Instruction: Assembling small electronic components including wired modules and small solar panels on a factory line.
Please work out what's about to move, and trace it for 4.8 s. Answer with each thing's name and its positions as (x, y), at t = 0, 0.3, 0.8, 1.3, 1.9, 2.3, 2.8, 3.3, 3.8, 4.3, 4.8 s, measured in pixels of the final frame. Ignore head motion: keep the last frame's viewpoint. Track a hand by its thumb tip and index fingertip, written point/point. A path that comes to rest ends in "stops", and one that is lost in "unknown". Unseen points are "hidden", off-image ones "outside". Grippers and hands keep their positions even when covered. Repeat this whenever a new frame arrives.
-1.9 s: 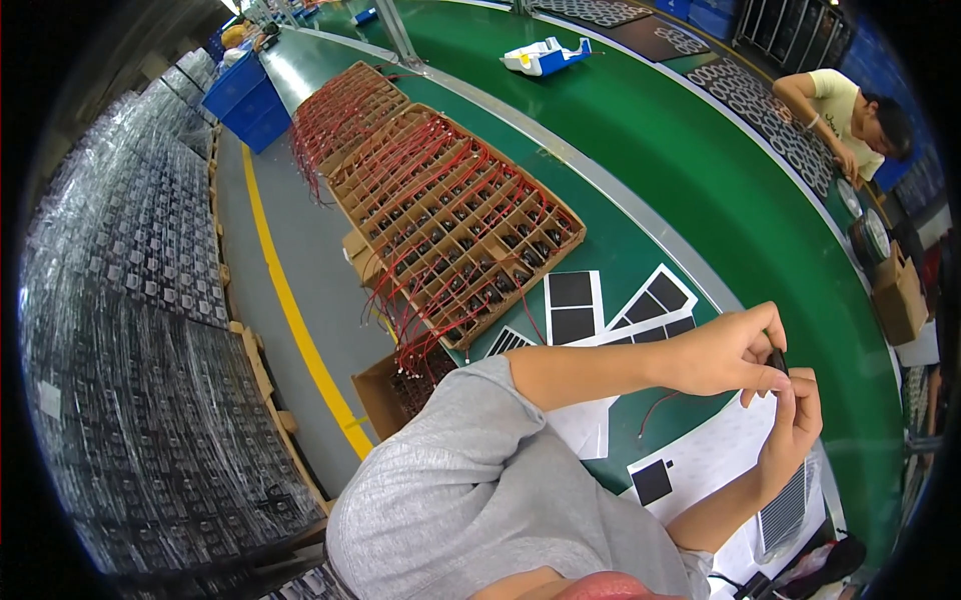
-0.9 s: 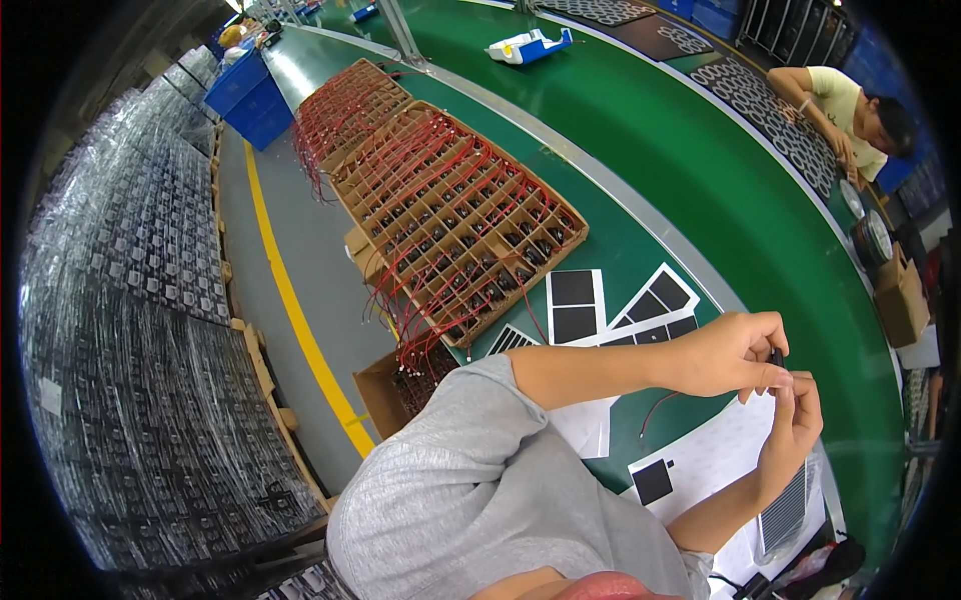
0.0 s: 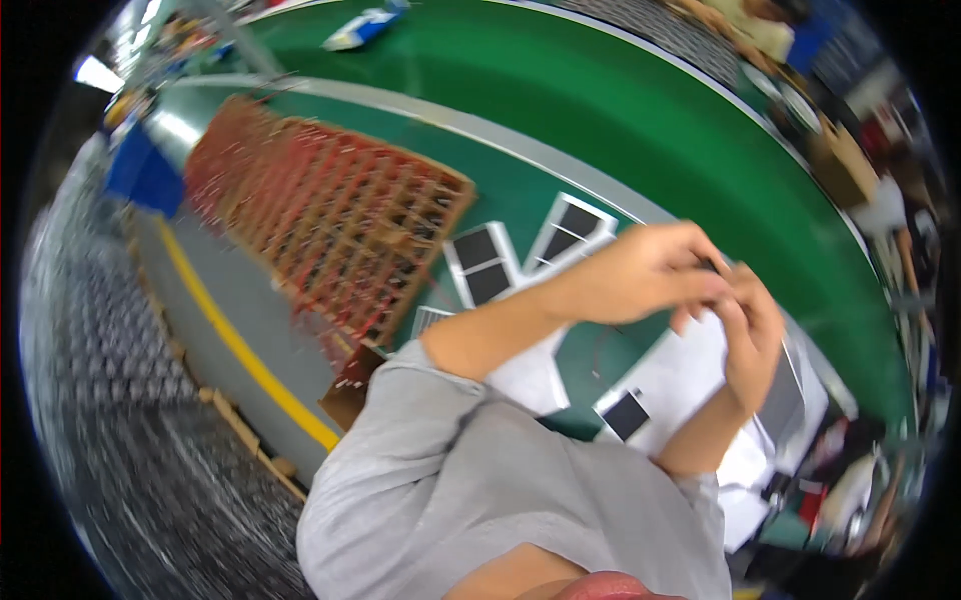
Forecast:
round black mini speaker with red wire: (709, 273) (699, 273) (703, 277) (715, 283) (717, 304) (705, 314) (694, 301) (688, 294) (689, 269) (681, 267) (613, 222)
left hand: (711, 284)/(717, 272) (706, 276)/(694, 255) (712, 293)/(704, 266) (713, 291)/(721, 210) (708, 310)/(717, 201) (710, 274)/(736, 229) (708, 280)/(728, 232) (705, 250)/(710, 239) (712, 266)/(727, 234) (716, 304)/(719, 253) (466, 78)/(492, 54)
right hand: (715, 301)/(715, 301) (705, 299)/(710, 302) (702, 299)/(719, 297) (691, 301)/(720, 253) (675, 336)/(723, 260) (658, 335)/(772, 257) (648, 319)/(751, 241) (644, 310)/(724, 235) (674, 299)/(728, 233) (708, 282)/(734, 228) (580, 305)/(570, 289)

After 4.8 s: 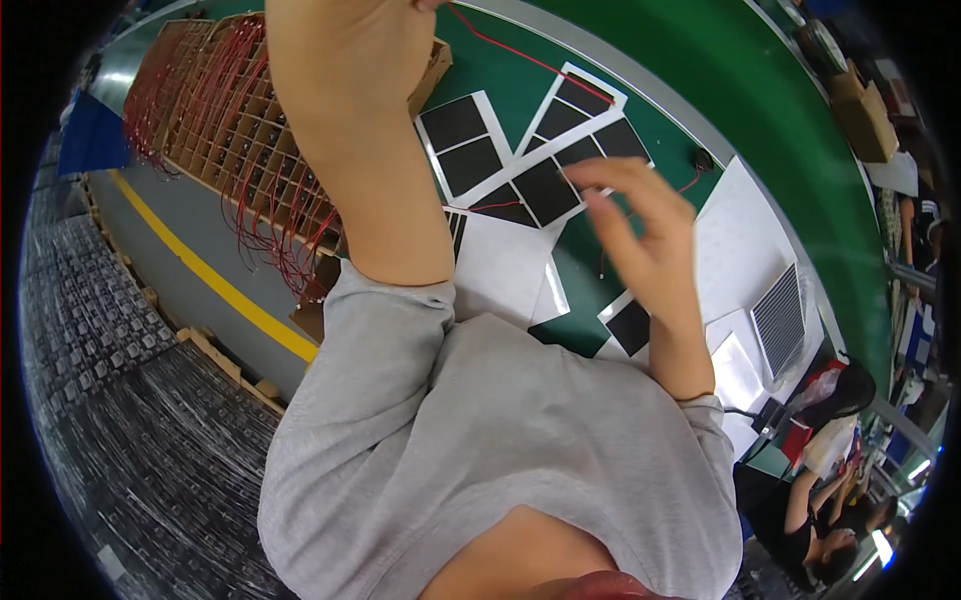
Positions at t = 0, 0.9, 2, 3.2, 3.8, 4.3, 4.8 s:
round black mini speaker with red wire: (681, 97) outside outside (701, 60) (749, 151) (747, 169) (714, 152)
right hand: (598, 196)/(587, 175) (625, 140)/(634, 126) (623, 308)/(635, 293) (650, 305)/(656, 299) (776, 186)/(778, 180) (766, 186)/(769, 179) (735, 179)/(742, 178)

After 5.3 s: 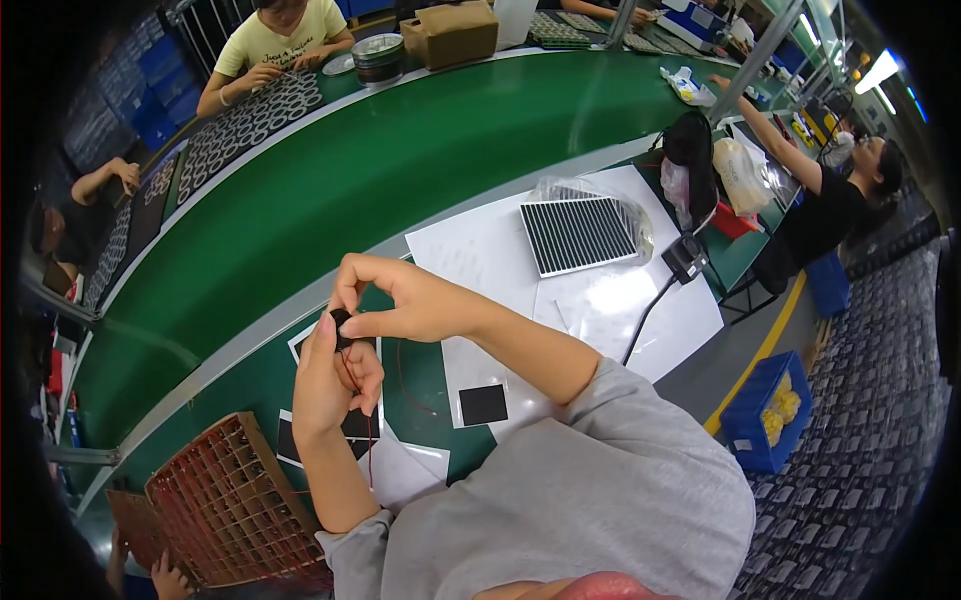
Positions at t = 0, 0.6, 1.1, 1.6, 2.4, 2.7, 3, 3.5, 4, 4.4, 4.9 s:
round black mini speaker with red wire: (339, 328) (393, 335) (250, 356) (245, 474) (249, 479) (252, 483) hidden hidden hidden hidden hidden
round black mini speaker with red wire: hidden hidden hidden hidden hidden hidden hidden (227, 489) (150, 453) hidden hidden
left hand: (315, 308)/(366, 323) (424, 361)/(395, 324) (263, 377)/(250, 363) (253, 477)/(239, 480) (246, 480)/(235, 481) (215, 486)/(213, 487) (231, 486)/(227, 490) (211, 482)/(210, 487) (151, 448)/(145, 451) (109, 436)/(98, 451) (229, 268)/(218, 239)
right hand: (348, 332)/(352, 311) (460, 357)/(436, 328) (489, 377)/(477, 373) unknown

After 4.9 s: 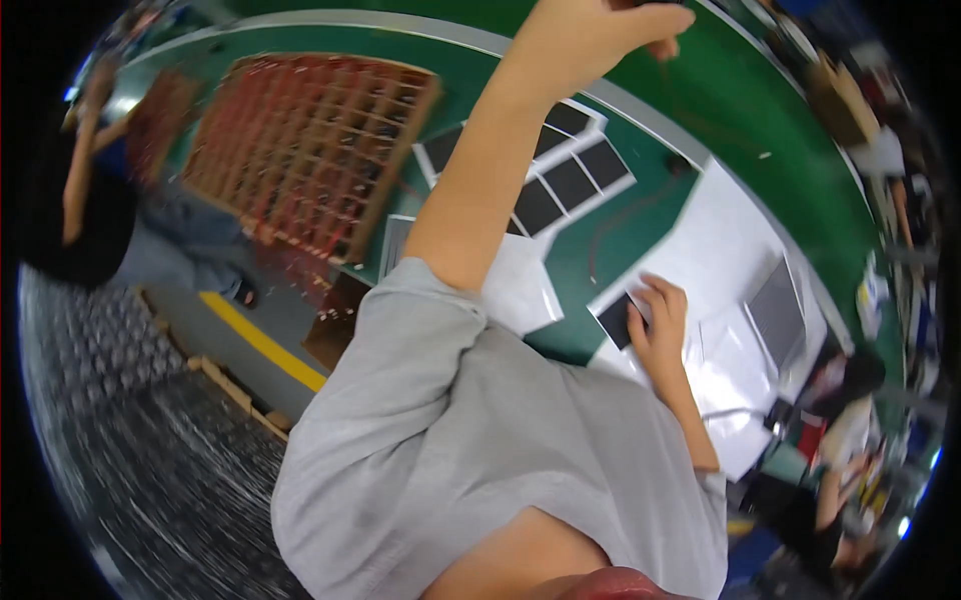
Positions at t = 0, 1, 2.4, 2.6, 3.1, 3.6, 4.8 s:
round black mini speaker with red wire: hidden hidden outside outside (658, 83) (701, 144) (705, 140)
thin black adhesive foam strip: hidden hidden (649, 238) (696, 157) (734, 213) stops
left hand: (696, 12)/outside outside (513, 1)/outside (526, 6)/outside (663, 102)/(671, 62) (706, 173)/(703, 129) (722, 155)/(714, 111)
right hand: (636, 309)/(640, 293) (500, 266)/(493, 251) (701, 200)/(707, 189) (769, 193)/(779, 163) (744, 177)/(756, 144) (734, 179)/(728, 154) (710, 177)/(707, 181)

